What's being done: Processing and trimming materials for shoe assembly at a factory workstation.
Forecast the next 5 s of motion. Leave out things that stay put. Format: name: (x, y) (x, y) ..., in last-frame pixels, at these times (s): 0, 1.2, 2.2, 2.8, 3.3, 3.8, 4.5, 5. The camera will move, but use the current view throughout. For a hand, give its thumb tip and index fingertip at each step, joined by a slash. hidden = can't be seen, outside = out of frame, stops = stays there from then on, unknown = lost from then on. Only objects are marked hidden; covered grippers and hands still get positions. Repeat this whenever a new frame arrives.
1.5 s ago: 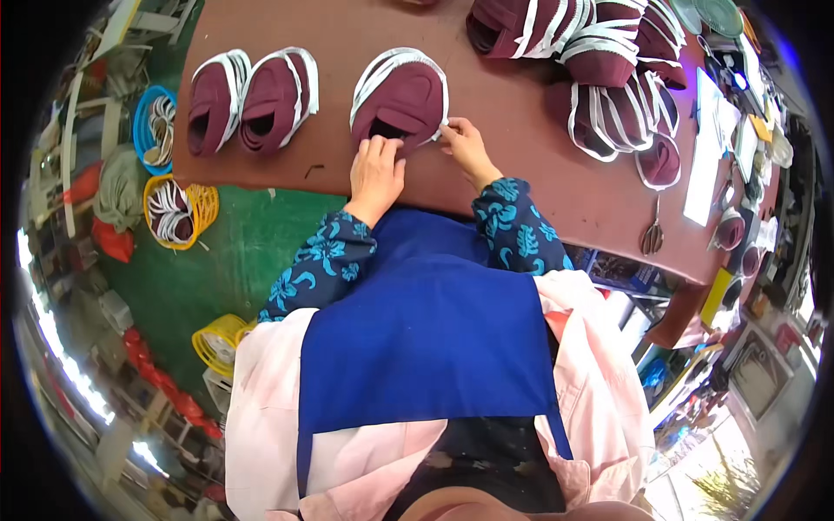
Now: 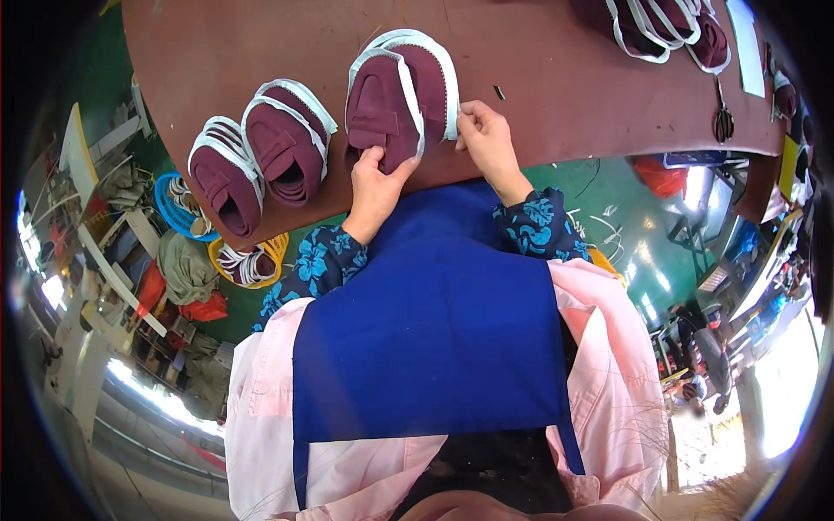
black scissors: (723, 117) (723, 117) (723, 117) (723, 117) (711, 119) (642, 306) (673, 350) (681, 367)
small stack of maroon shoe uppers: (387, 107) (359, 145) (277, 194) (232, 148) hidden hidden hidden hidden
left hand: (413, 162)/(400, 158) (342, 163)/(348, 141) (337, 193)/(321, 191) (263, 156)/(232, 150) (646, 133)/(655, 92) (705, 163)/(710, 151) (693, 267)/(693, 266) (710, 322)/(710, 321)
right hand: (457, 113)/(456, 121) (501, 87)/(503, 84) (443, 113)/(437, 115) (625, 138)/(624, 130) (695, 133)/(697, 132) (641, 301)/(631, 296) (671, 345)/(669, 343) (680, 363)/(676, 363)

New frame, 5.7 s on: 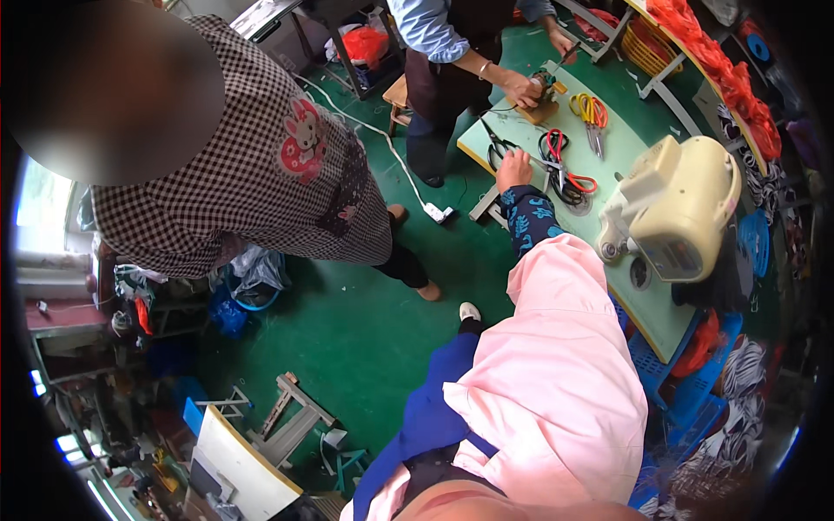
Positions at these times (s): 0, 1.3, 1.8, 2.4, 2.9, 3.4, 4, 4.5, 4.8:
left hand: (389, 422)/(385, 417) outside outside outside outside outside outside outside outside
right hand: (511, 163)/(513, 156) (376, 481)/(378, 476) outside outside outside outside outside outside outside

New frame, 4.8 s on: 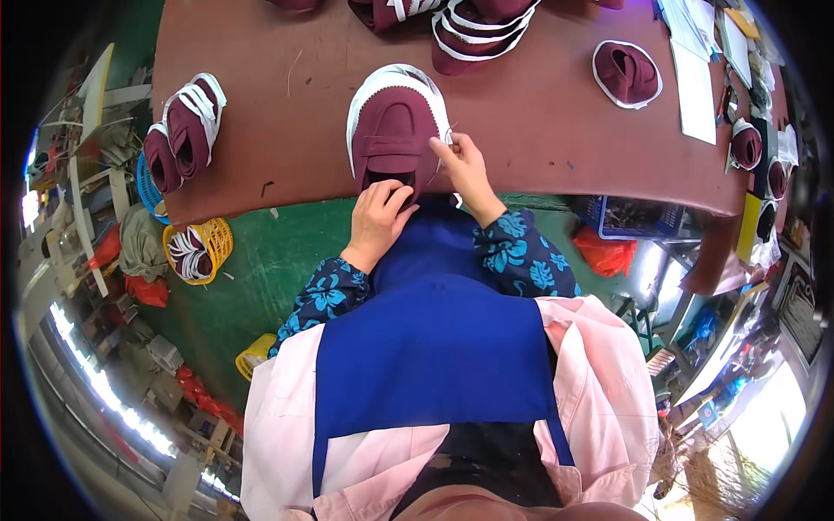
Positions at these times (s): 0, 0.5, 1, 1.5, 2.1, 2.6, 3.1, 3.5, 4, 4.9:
nested stack of maroon shoe uppers: (395, 130) (401, 134) (400, 134) (393, 143) (388, 152) (337, 197) (371, 161) (325, 182) (351, 169) (244, 133)
short stack of maroon shoe uppers: hidden hidden hidden hidden hidden (403, 135) (412, 102) (401, 134) (400, 108) (399, 125)
left hand: (414, 206)/(412, 190) (415, 206)/(410, 202) (417, 203)/(413, 199) (369, 216)/(365, 202) (404, 220)/(388, 202) (341, 222)/(338, 201) (405, 211)/(384, 189) (330, 207)/(331, 183) (397, 224)/(379, 198) (270, 169)/(256, 161)
right hand: (448, 142)/(446, 143) (498, 158)/(511, 149) (451, 145)/(455, 144) (450, 154)/(454, 150) (439, 166)/(438, 171) (452, 145)/(459, 145) (429, 155)/(428, 159) (442, 140)/(437, 136) (393, 162)/(385, 165) (438, 136)/(449, 134)

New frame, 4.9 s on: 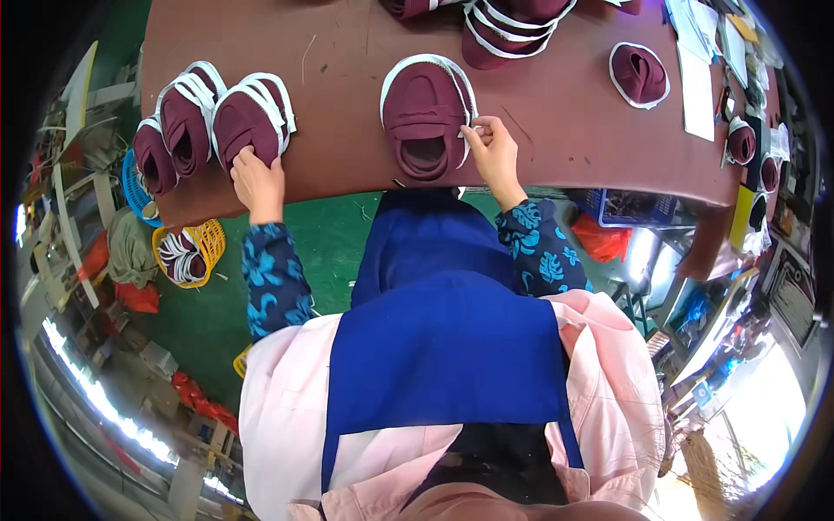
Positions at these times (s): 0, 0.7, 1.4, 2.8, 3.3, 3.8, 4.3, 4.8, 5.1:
short stack of maroon shoe uppers: (427, 116) (429, 116) (426, 116) (331, 89) (195, 34) (193, 27) stops
left hand: (280, 162)/(265, 154) (394, 192)/(390, 172) (400, 190)/(390, 169) (355, 152)/(336, 134) (208, 41)/(202, 41) (248, 165)/(243, 176) (264, 150)/(252, 162) outside (280, 9)/(259, 7)
right hand: (467, 129)/(476, 128) (477, 123)/(487, 120) (467, 122)/(474, 120) (411, 81)/(387, 83) (415, 100)/(410, 102) (420, 90)/(417, 102) (389, 82)/(387, 88) outside outside

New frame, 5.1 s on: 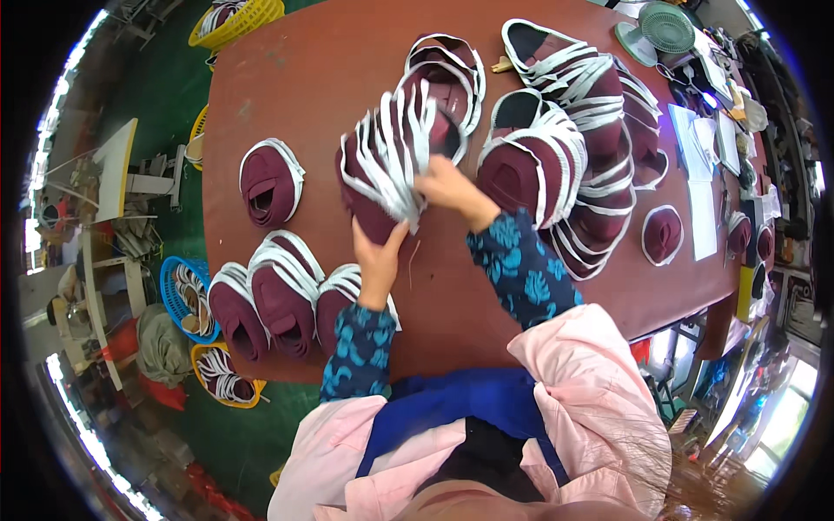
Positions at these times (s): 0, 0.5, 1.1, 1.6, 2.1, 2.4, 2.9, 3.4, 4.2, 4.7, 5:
large stack of maroon shoe uppers: (394, 163) (456, 341) (493, 319) (485, 319) (481, 329) (488, 321) (478, 334) (440, 360) (428, 369) (460, 354) (438, 362)
small bundle of maroon shoe uppers: hidden (565, 343) (625, 292) (616, 295) stops
single maroon shoe upper: hidden hidden hidden hidden hidden hidden hidden hidden hidden (511, 304) (498, 316)
left hand: (403, 223)/(372, 205) (467, 399)/(437, 380) (499, 366)/(495, 358) (478, 375)/(479, 371) (474, 388)/(466, 377) (456, 385)/(453, 369) (483, 386)/(472, 375) (445, 386)/(439, 364) (425, 394)/(421, 374) (471, 385)/(460, 369) (447, 390)/(439, 371)
right hand: (409, 184)/(405, 175) (566, 365)/(554, 335) (639, 313)/(628, 299) (510, 340)/(510, 331) (513, 349)/(516, 346) (520, 336)/(520, 330) (519, 335)/(516, 334) (516, 330)/(515, 331) (525, 320)/(527, 317) (515, 342)/(513, 341) (520, 321)/(524, 319)

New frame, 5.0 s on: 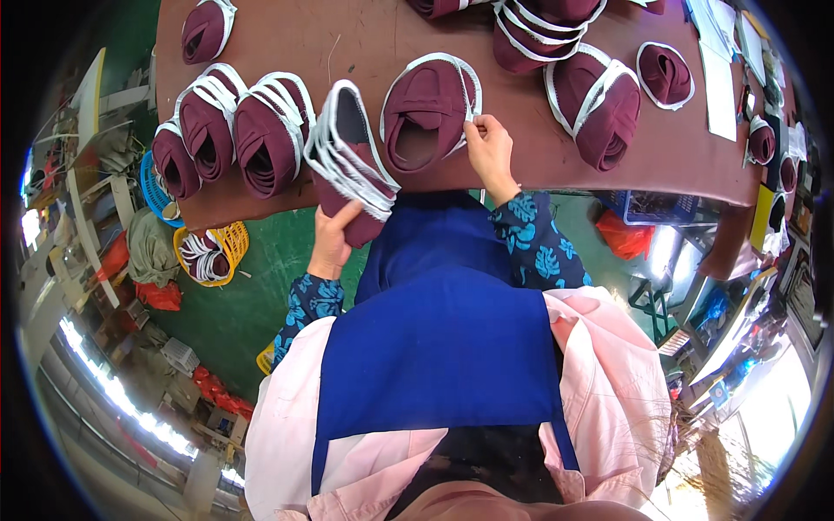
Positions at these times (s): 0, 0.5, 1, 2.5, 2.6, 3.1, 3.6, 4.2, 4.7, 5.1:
large stack of maroon shoe uppers: (349, 163) (373, 151) (272, 167) (268, 99) stops
single maroon shoe upper: (431, 112) (439, 100) (439, 100) (305, 26) (204, 29) (217, 32) (215, 31) (202, 25) stops
thick stack of maroon shoe uppers: outside outside outside outside outside outside outside outside outside (431, 110)
left hand: (361, 200)/(356, 179) (388, 198)/(382, 171) (340, 224)/(313, 205) (319, 93)/(301, 76) (243, 63)/(232, 57) (229, 30)/(212, 52) (221, 38)/(203, 46) (449, 40)/(426, 4) (397, 49)/(365, 22) (435, 182)/(426, 157)
right hand: (465, 125)/(473, 126) (439, 124)/(423, 122) (412, 141)/(404, 142) (468, 102)/(449, 99) (464, 95)/(451, 94) (440, 79)/(434, 95) (435, 60)/(435, 72) outside outside (490, 120)/(496, 113)

